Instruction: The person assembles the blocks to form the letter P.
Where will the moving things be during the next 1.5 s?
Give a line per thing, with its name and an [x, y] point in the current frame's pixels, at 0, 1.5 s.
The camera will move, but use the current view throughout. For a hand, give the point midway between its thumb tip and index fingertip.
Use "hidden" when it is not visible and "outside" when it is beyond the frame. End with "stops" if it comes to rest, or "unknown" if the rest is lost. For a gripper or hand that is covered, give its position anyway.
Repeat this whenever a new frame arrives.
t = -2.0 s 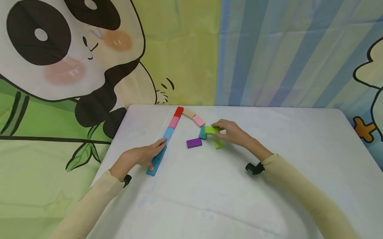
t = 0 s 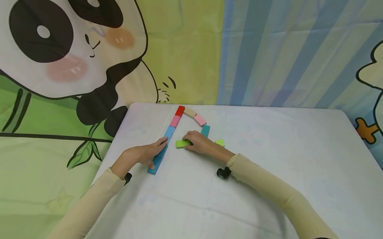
small lime green square block: [220, 143] [181, 142]

